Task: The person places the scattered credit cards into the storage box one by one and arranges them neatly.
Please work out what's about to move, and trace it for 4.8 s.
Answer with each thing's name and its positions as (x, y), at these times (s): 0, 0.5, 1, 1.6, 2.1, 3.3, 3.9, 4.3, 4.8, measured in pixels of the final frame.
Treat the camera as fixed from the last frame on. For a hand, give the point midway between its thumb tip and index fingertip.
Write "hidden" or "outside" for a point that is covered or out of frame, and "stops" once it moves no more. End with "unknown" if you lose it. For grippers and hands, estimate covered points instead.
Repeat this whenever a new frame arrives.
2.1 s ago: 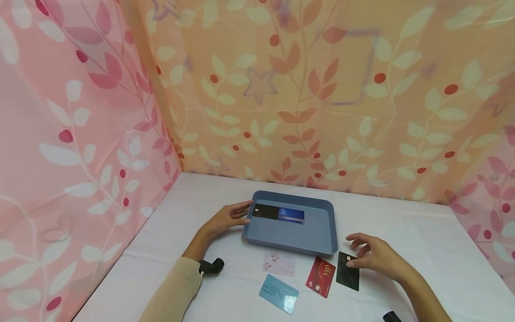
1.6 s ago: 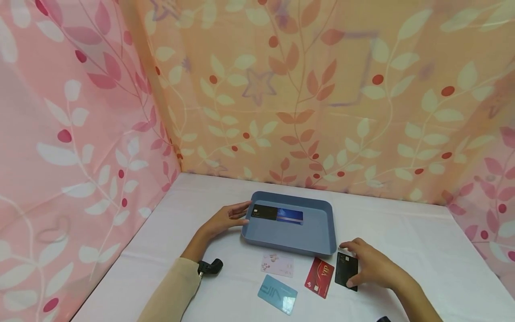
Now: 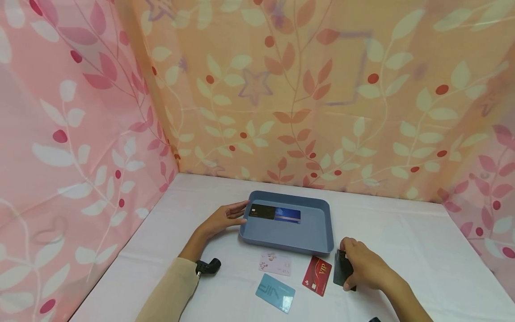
black credit card: (343, 270) (344, 268) (348, 269) (354, 268) (355, 262) (352, 245) (358, 236) (359, 229) (356, 229)
right hand: (342, 272) (341, 266) (345, 257) (354, 253) (357, 247) (363, 238) (372, 233) (375, 228) (370, 226)

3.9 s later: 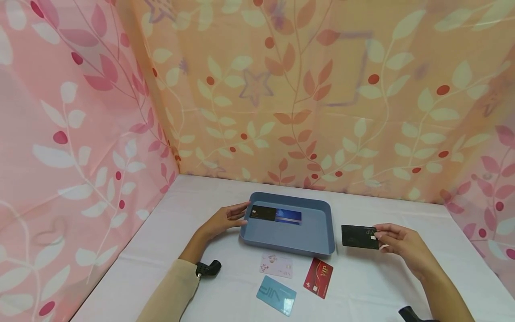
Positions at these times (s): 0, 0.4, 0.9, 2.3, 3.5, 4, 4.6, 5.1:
black credit card: (360, 237) (361, 231) (357, 231) (333, 218) (312, 211) (305, 215) (301, 219) (303, 219)
right hand: (374, 234) (377, 229) (372, 228) (346, 212) (322, 208) (315, 211) (311, 215) (313, 215)

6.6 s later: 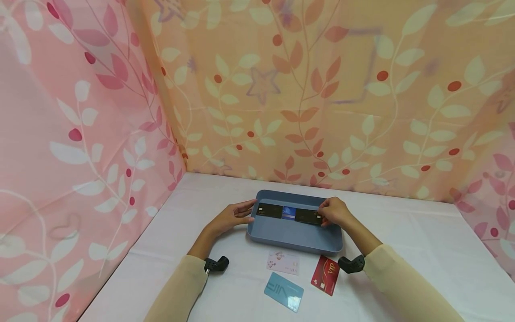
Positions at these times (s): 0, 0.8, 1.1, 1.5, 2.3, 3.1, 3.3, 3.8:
right hand: (318, 212) (317, 211) (316, 209) (316, 214) (332, 245) (323, 282) stops

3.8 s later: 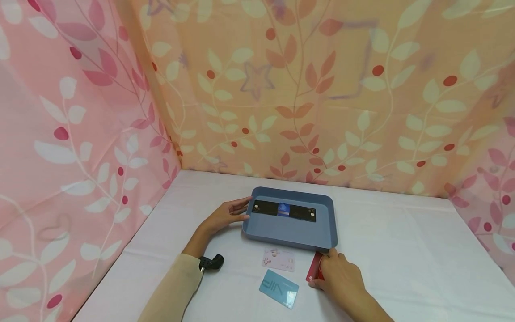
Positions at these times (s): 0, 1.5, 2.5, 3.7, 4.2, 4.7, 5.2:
red VIP card: (316, 269) (323, 284) (325, 284) (330, 280) (324, 270) (316, 257) (314, 247)
right hand: (318, 282) (325, 287) (326, 280) (330, 271) (327, 259) (324, 252) (323, 241)

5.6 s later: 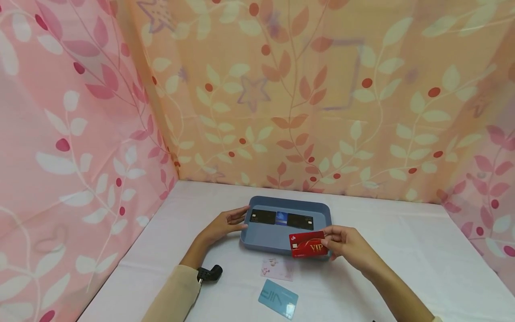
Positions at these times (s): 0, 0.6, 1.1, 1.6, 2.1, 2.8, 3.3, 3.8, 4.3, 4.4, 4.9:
red VIP card: (308, 244) (303, 237) (299, 230) (293, 227) (285, 228) (273, 233) (265, 233) (261, 233) stops
right hand: (319, 238) (313, 232) (308, 226) (301, 223) (293, 224) (281, 229) (273, 230) (270, 231) stops

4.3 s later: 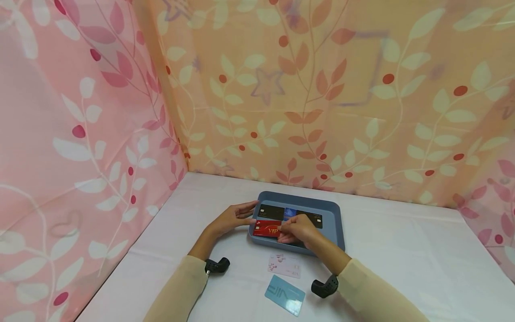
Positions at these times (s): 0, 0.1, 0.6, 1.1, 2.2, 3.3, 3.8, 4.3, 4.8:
right hand: (277, 230) (278, 230) (279, 231) (280, 231) (286, 229) (288, 257) (285, 281) (289, 301) (291, 303)

